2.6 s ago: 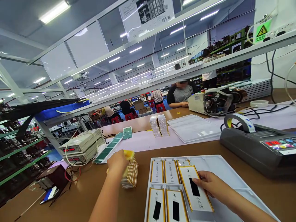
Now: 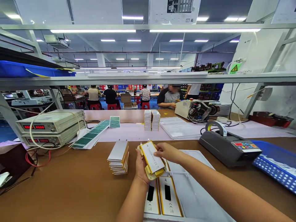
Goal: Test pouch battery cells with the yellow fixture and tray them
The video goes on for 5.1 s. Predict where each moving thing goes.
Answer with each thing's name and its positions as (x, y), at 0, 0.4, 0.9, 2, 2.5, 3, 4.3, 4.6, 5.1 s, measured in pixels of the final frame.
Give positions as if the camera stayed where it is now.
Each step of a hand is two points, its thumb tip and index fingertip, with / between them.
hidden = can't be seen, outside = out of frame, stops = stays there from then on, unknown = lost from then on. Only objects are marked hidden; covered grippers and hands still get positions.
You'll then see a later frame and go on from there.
yellow plastic test fixture: (150, 168) (148, 164) (145, 162) (147, 159) (119, 144) hidden (151, 163) (148, 162) (144, 162)
white pouch cell: (152, 157) (151, 156) (149, 155) (149, 150) hidden hidden hidden hidden hidden
pouch cell with black patch: (169, 195) (169, 195) (166, 192) (179, 174) (177, 174) (177, 173) (160, 155) (150, 155) (146, 157)
thin black tweezers: hidden (176, 181) (177, 189) hidden hidden hidden hidden (168, 151) (168, 159)
left hand: (140, 148)/(154, 147) (144, 149)/(152, 146) (148, 154)/(150, 148) (144, 147)/(147, 144) (125, 146)/(119, 135) unknown
right hand: (154, 154)/(154, 154) (181, 177)/(181, 180) (172, 183)/(176, 188) (178, 167)/(181, 169) (178, 165)/(177, 165) (177, 166)/(177, 165) (160, 150)/(160, 151) (168, 149)/(170, 151) (167, 156)/(170, 158)

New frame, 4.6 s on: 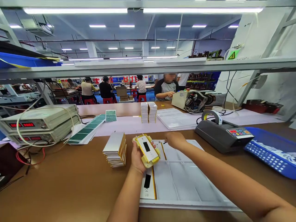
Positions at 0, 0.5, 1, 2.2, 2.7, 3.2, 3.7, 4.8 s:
yellow plastic test fixture: (146, 154) (141, 155) (141, 155) (138, 153) (135, 152) (138, 151) (118, 135) (150, 151)
white pouch cell: (160, 151) (160, 151) hidden (142, 147) (140, 147) (141, 141) hidden hidden
pouch cell with black patch: (148, 183) (148, 183) (148, 183) (148, 183) (142, 182) (170, 160) (171, 158) (174, 149)
thin black tweezers: (165, 142) (165, 150) hidden (153, 179) hidden hidden hidden hidden
left hand: (135, 141)/(149, 139) (133, 140)/(142, 143) (131, 140)/(143, 141) (143, 147)/(144, 142) (141, 147)/(141, 137) (130, 135)/(136, 131) (121, 138)/(118, 125) (141, 141)/(153, 143)
right hand: (165, 141)/(167, 142) (164, 147)/(167, 149) unknown

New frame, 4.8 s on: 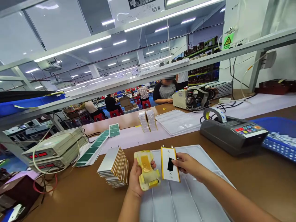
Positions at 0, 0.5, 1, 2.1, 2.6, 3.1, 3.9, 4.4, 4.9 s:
yellow plastic test fixture: (147, 169) (141, 176) (135, 175) (138, 176) (135, 175) (135, 179) (131, 161) (110, 155) (109, 155)
pouch cell with black patch: (170, 164) (142, 168) (132, 175) (137, 173) (132, 172) hidden hidden hidden hidden
white pouch cell: (146, 167) (146, 167) (146, 167) (146, 167) (147, 145) (127, 175) (140, 154) hidden hidden
thin black tweezers: hidden hidden (156, 160) (158, 164) hidden hidden (178, 166) stops
left hand: (137, 159)/(150, 158) (132, 161)/(143, 157) (133, 159)/(137, 158) (134, 158)/(142, 162) (128, 160)/(138, 158) (122, 164)/(137, 157) (133, 150)/(135, 147) (118, 155)/(111, 145) (117, 156)/(110, 145)
right hand: (170, 161)/(170, 161) (150, 159)/(159, 159) (157, 159)/(158, 158) (156, 161)/(159, 162) (153, 142)/(154, 142) (147, 156)/(152, 159) (180, 167)/(181, 169) stops

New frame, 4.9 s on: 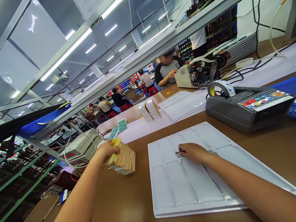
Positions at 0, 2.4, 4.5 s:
yellow plastic test fixture: (113, 151) (157, 154) (157, 154)
stack of pouch cells: (124, 160) (120, 158) (137, 116)
left hand: (119, 151)/(113, 142) (134, 170)/(119, 165) unknown

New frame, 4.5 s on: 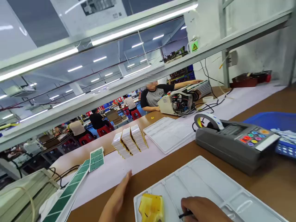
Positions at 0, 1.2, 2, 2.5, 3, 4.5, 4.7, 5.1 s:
yellow plastic test fixture: (151, 210) (106, 221) (113, 220) outside outside outside stops
white compartment tray: (201, 204) outside hidden hidden (174, 127) (169, 131) (171, 133) (171, 133)
thin black tweezers: hidden (216, 203) hidden hidden (174, 129) (175, 138) (177, 151) (174, 149)

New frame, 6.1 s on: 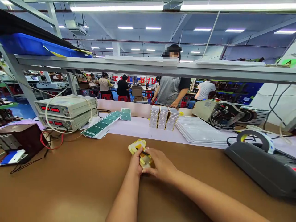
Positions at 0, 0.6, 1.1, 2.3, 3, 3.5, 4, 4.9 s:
yellow plastic test fixture: (141, 154) (222, 170) (220, 165) (224, 169) (229, 175) stops
thin black tweezers: (183, 152) (227, 168) hidden hidden (229, 170) stops
left hand: (145, 146)/(147, 147) (158, 149)/(157, 146) (160, 161)/(153, 152) (148, 178)/(141, 167) (158, 172)/(152, 160) (159, 171)/(157, 160) (154, 174)/(154, 163) (160, 178)/(155, 166)
right hand: (145, 169)/(144, 153) (236, 183)/(227, 173) (240, 184)/(241, 176) (252, 193)/(240, 182) (224, 206)/(213, 189) (168, 172)/(162, 161) (125, 175)/(119, 165) (140, 157)/(136, 149)

